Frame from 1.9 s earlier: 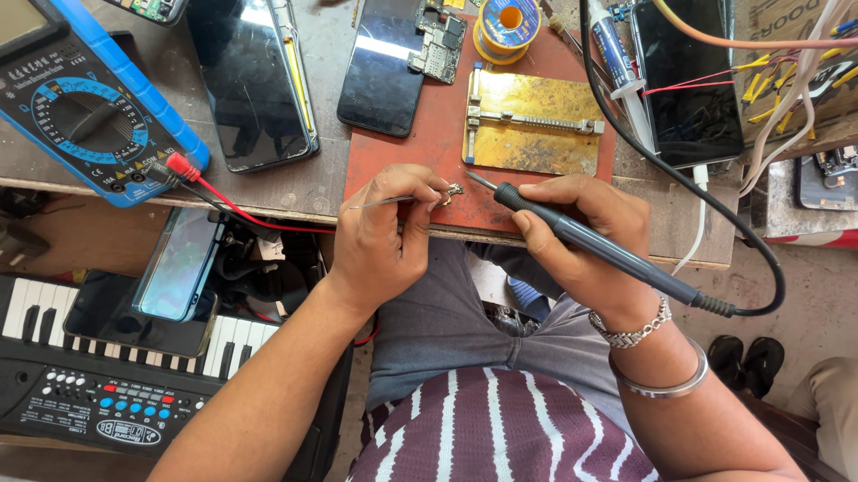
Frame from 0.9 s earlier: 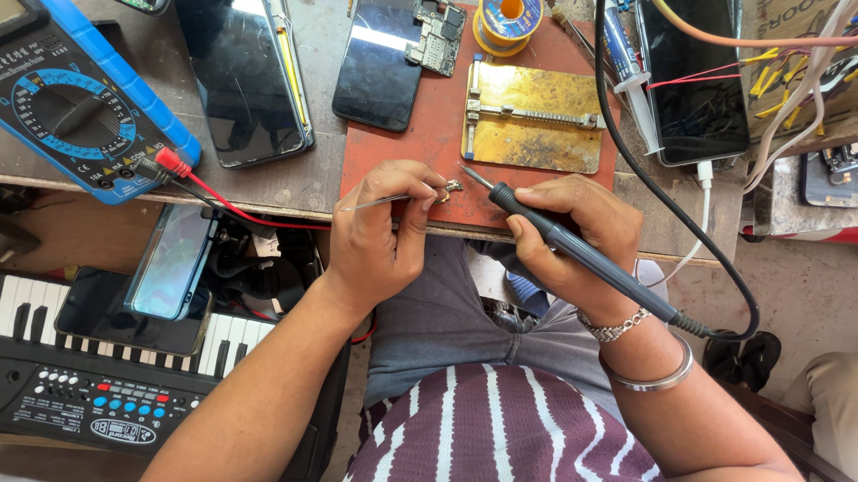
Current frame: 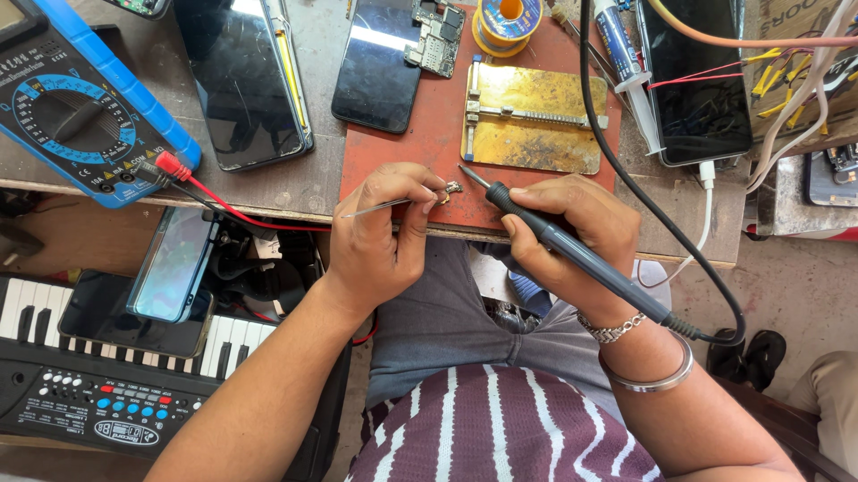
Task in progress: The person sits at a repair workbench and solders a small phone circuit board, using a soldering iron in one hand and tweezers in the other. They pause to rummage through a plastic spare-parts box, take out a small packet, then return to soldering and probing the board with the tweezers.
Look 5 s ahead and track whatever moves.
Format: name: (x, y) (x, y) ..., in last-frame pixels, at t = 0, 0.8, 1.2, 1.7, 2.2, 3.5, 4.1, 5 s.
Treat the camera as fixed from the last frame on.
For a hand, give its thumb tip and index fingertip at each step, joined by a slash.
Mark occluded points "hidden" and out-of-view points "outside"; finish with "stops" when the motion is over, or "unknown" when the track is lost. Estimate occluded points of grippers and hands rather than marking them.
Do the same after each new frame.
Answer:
grey soldering iron: (574, 252) (599, 242) (615, 228) (604, 239) (597, 239) (587, 250) stops
right hand: (510, 217)/(522, 194) (526, 212)/(540, 189) (545, 203)/(556, 185) (531, 214)/(540, 194) (524, 222)/(530, 198) (529, 236)/(517, 211) stops

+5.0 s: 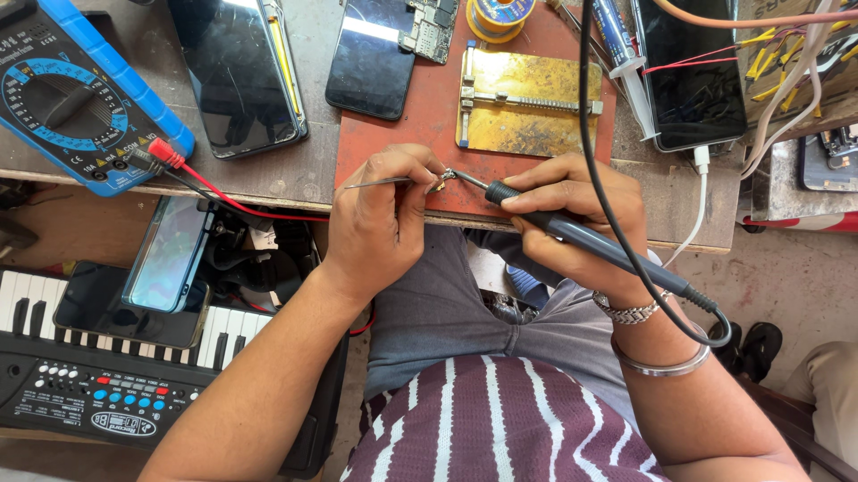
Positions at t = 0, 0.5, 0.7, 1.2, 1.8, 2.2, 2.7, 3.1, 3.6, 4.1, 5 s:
grey soldering iron: (583, 237) (582, 237) (583, 237) (583, 237) (594, 226) (594, 226) (595, 225) (597, 225) (599, 217) stops
metal tweezers: (387, 181) (387, 182) (387, 182) (387, 183) (386, 182) (386, 182) (385, 179) (364, 170) (380, 147) (419, 136) (412, 153)
small green circuit board: (444, 177) (444, 177) (444, 177) (445, 178) (445, 177) (445, 177) (442, 178) (436, 178) (438, 173) (431, 172) (423, 176)
left hand: (428, 177)/(422, 169) (431, 179)/(422, 171) (429, 179)/(421, 171) (429, 179)/(421, 171) (429, 179)/(421, 170) (428, 178)/(419, 170) (424, 176)/(418, 169) (410, 169)/(396, 163) (420, 176)/(399, 157) (424, 184)/(402, 166) (408, 179)/(386, 169)
right hand: (525, 222)/(513, 198) (523, 223)/(512, 200) (523, 222)/(513, 198) (525, 222)/(515, 199) (534, 200)/(542, 179) (531, 201)/(539, 180) (533, 201)/(541, 180) (533, 198)/(540, 176) (535, 193)/(540, 168) stops

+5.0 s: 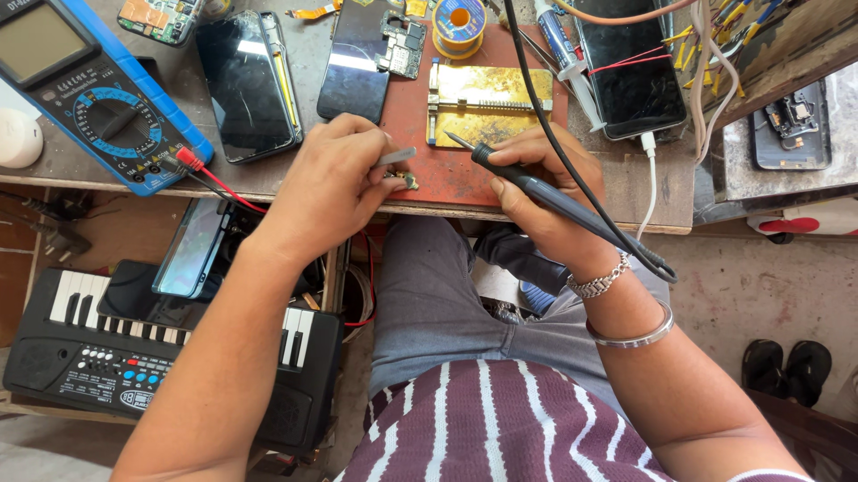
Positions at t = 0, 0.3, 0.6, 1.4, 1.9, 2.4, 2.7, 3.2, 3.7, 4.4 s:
grey soldering iron: (556, 202) (554, 205) (552, 210) (616, 146) (591, 110) (590, 110) (590, 109) (597, 143) (531, 243) (518, 245)
metal tweezers: (393, 158) (401, 163) (393, 160) (341, 179) (358, 179) (358, 178) (357, 179) (358, 177) (352, 181) (352, 183)
left hand: (391, 181)/(369, 172) (412, 181)/(396, 161) (413, 179)/(394, 160) (355, 183)/(365, 167) (371, 180)/(377, 167) (370, 179)/(378, 165) (370, 182)/(378, 166) (369, 178)/(375, 163) (368, 179)/(374, 169) (370, 179)/(376, 173)
right hand: (499, 183)/(498, 160) (500, 188)/(497, 153) (498, 193)/(491, 165) (547, 100)/(561, 88) (532, 80)/(538, 69) (531, 76)/(541, 68) (531, 78)/(536, 69) (534, 91)/(548, 76) (477, 216)/(472, 189) (471, 225)/(459, 198)

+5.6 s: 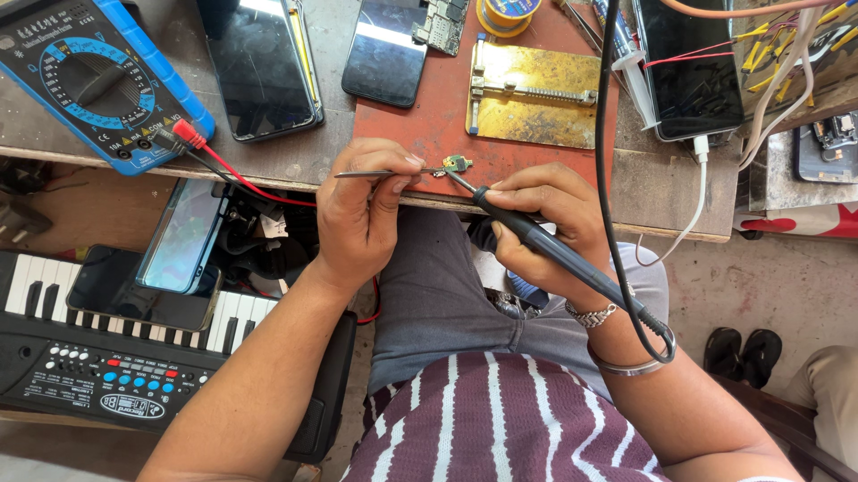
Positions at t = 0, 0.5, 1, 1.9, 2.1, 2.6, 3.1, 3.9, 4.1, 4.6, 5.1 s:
grey soldering iron: (554, 249) (554, 249) (556, 244) (558, 244) (558, 244) (565, 244) (561, 243) (590, 226) (634, 173) (629, 116) (624, 118)
right hand: (502, 223)/(493, 194) (503, 223)/(492, 194) (505, 222)/(496, 191) (505, 220)/(496, 190) (506, 222)/(496, 191) (508, 217)/(505, 187) (507, 218)/(504, 189) (527, 199)/(535, 167) (578, 134)/(597, 113) (582, 75)/(596, 59) (576, 81)/(590, 67)

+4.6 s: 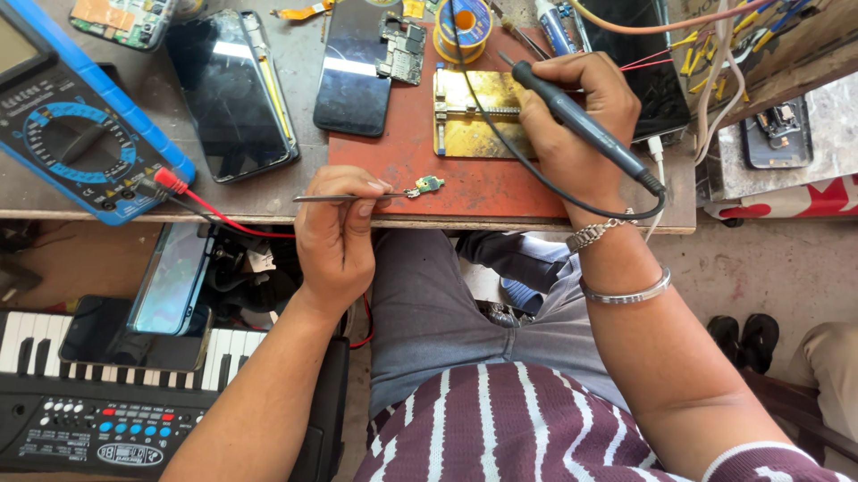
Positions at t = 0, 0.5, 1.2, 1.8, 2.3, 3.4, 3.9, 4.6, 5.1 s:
grey soldering iron: (582, 123) (578, 126) (582, 135) (537, 259) (528, 259) (531, 257) stops
right hand: (534, 91)/(545, 75) (529, 96)/(541, 82) (534, 94)/(546, 84) (481, 238)/(488, 221) (477, 236)/(479, 221) stops

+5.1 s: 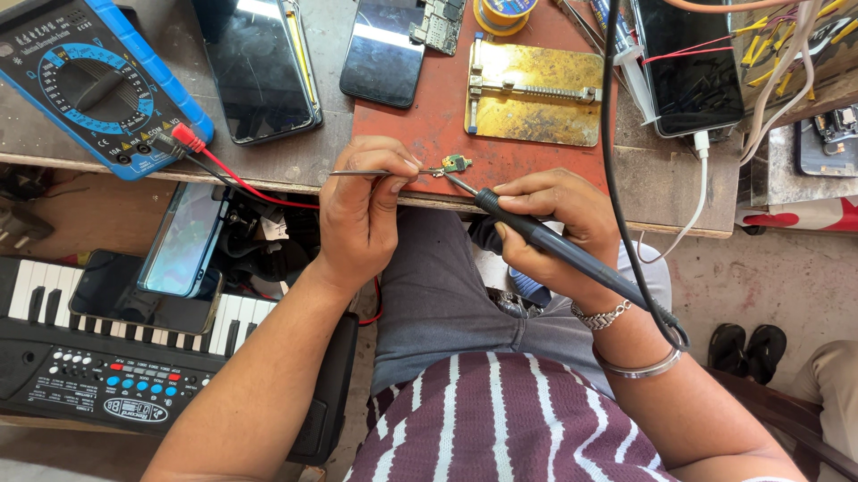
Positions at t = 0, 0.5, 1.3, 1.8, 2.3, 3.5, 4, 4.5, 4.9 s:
grey soldering iron: (562, 249) (562, 250) (559, 248) (557, 249) (557, 249) (570, 249) (570, 249) (581, 236) (629, 205)
metal tweezers: (379, 173) (380, 173) (380, 173) (379, 173) (379, 172) (379, 173) (379, 173) (362, 163) (390, 110)
left hand: (403, 167)/(408, 166) (402, 167)/(407, 167) (402, 167)/(407, 168) (403, 169)/(406, 167) (400, 167)/(406, 167) (403, 169)/(408, 167) (402, 169)/(407, 167) (385, 166)/(390, 160) (407, 124)/(387, 153)
right hand: (503, 223)/(508, 203) (503, 223)/(507, 203) (503, 224)/(505, 204) (501, 224)/(505, 204) (501, 223)/(505, 202) (510, 219)/(520, 203) (508, 219)/(517, 201) (518, 208)/(530, 187) (571, 170)/(590, 143)

